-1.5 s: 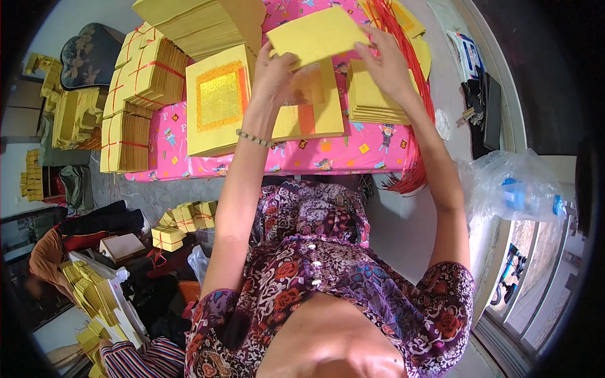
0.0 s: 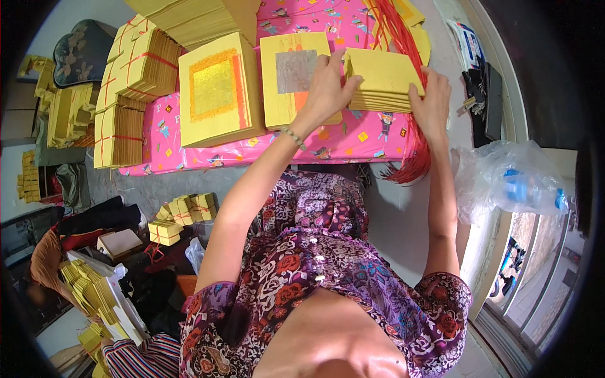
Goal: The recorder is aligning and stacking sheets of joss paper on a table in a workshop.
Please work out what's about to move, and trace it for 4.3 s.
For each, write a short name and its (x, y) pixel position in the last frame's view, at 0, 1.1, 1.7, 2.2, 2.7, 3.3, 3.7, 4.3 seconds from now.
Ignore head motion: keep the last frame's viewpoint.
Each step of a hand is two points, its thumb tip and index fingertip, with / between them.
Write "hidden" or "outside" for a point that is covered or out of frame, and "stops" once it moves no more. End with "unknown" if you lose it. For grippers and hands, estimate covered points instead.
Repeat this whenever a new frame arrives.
yellow joss paper packet with silver foil: (294, 75) (290, 74) (289, 73) (289, 73) (284, 64) (287, 44) (293, 49) (289, 45)
left hand: (357, 82)/(338, 53) (297, 120)/(301, 112) (295, 116)/(300, 111) (295, 117)/(300, 111) (302, 110)/(303, 98) (325, 86)/(314, 52) unknown
right hand: (414, 85)/(423, 69) (325, 111)/(331, 106) (325, 109)/(332, 104) (324, 110)/(333, 105) (320, 102)/(323, 93) (306, 40)/(309, 37) (298, 41)/(298, 36) (297, 44)/(295, 40)

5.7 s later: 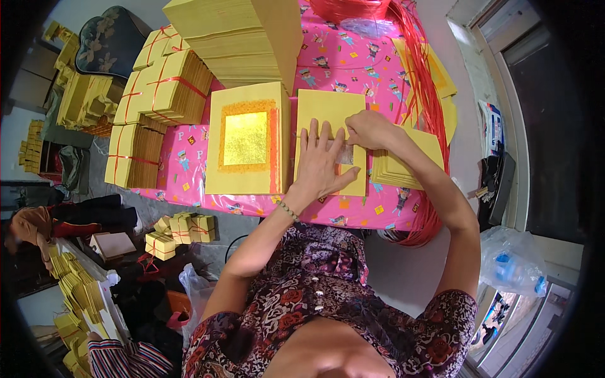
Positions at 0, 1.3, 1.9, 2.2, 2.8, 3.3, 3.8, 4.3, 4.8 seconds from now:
yellow joss paper packet with silver foil: (331, 114) (330, 111) (334, 109) (334, 107) (341, 88) (354, 86) (367, 105) (365, 93) (414, 139)
left hand: (357, 170)/(341, 128) (341, 160)/(318, 125) (334, 140)/(322, 110) (325, 128)/(329, 118) (322, 105)/(324, 96) (373, 111)/(374, 102) (339, 100)/(317, 90) (353, 96)/(320, 78) (405, 126)/(385, 95)
right hand: (350, 143)/(358, 134) (336, 132)/(351, 127) (375, 161)/(370, 150) outside (420, 149)/(409, 145) (382, 79)/(370, 90) (388, 87)/(394, 89) (387, 82)/(388, 83) (438, 142)/(444, 134)

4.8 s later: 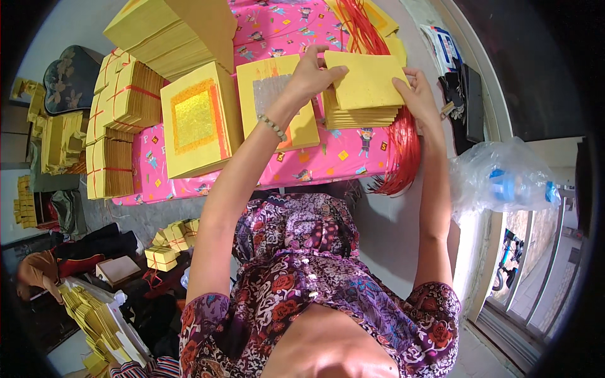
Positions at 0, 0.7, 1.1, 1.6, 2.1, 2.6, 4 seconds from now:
yellow joss paper packet with silver foil: (366, 80) (361, 88) (359, 89) (358, 91) (363, 91) (359, 92) (334, 88)
left hand: (348, 67)/(323, 47) (341, 80)/(322, 60) (341, 82)/(325, 61) (337, 80)/(325, 52) (335, 81)/(337, 69) (338, 81)/(339, 75) (275, 147)/(277, 137)
right hand: (392, 77)/(400, 70) (381, 88)/(396, 82) (382, 92)/(396, 82) (379, 93)/(385, 79) (381, 108)/(388, 86) (380, 108)/(387, 86) (304, 136)/(308, 129)

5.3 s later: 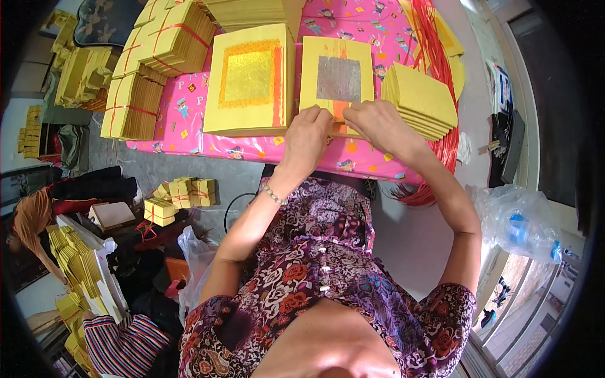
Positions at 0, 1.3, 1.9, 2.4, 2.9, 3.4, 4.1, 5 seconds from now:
yellow joss paper packet with silver foil: (337, 81) (338, 61) (339, 64) (339, 60) (339, 60) (336, 57) (336, 58) (343, 41)
left hand: (326, 126)/(327, 117) (354, 101)/(351, 69) unknown
right hand: (350, 121)/(357, 117) (337, 47)/(335, 43) (337, 49)/(331, 42) (335, 53)/(330, 45) (334, 51)/(328, 44) (357, 91)/(361, 85) (353, 91)/(359, 86) (364, 62)/(368, 53)

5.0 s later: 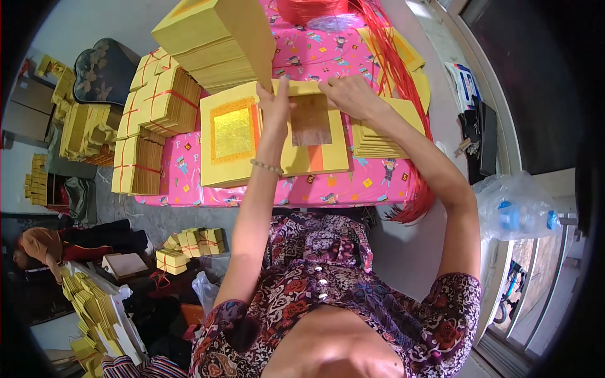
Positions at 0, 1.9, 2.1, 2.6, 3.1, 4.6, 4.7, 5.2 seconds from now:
yellow joss paper packet with silver foil: (302, 89) (377, 123) (382, 119) (354, 125) stops
left hand: (282, 78)/(267, 76) (364, 125)/(351, 106) (337, 126)/(331, 106) (243, 165)/(234, 149) (233, 179)/(214, 162) (249, 176)/(245, 169) (249, 176)/(245, 169) (245, 170)/(241, 159)
right hand: (330, 99)/(331, 91) (390, 123)/(396, 105) (397, 115)/(399, 101) (329, 102)/(325, 92) (276, 177)/(269, 156) (270, 158)/(278, 158) (270, 158)/(279, 158) (268, 145)/(275, 143)

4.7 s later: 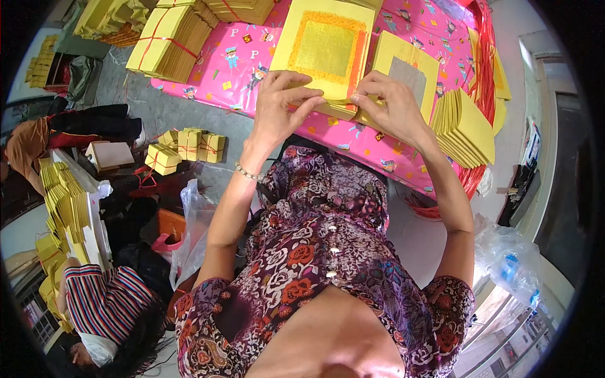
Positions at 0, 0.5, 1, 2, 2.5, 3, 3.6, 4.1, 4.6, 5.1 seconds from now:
yellow joss paper packet with gold foil: (325, 49) (322, 47) (323, 41) (324, 32) (324, 34) (325, 38) (327, 34) (329, 36) (328, 33) (324, 35)
left hand: (318, 103)/(316, 93) (317, 94)/(318, 80) (319, 84)/(328, 69) (350, 86)/(346, 50) (350, 87)/(344, 51) (351, 94)/(344, 60) (351, 101)/(341, 64) unknown
right hand: (356, 97)/(361, 100) (361, 83)/(366, 83) (361, 83)/(364, 70) (340, 25)/(345, 17) (334, 27)/(340, 18) (335, 29)/(341, 19) (372, 58)/(389, 55) (358, 74)/(366, 84) (345, 111)/(351, 66) unknown

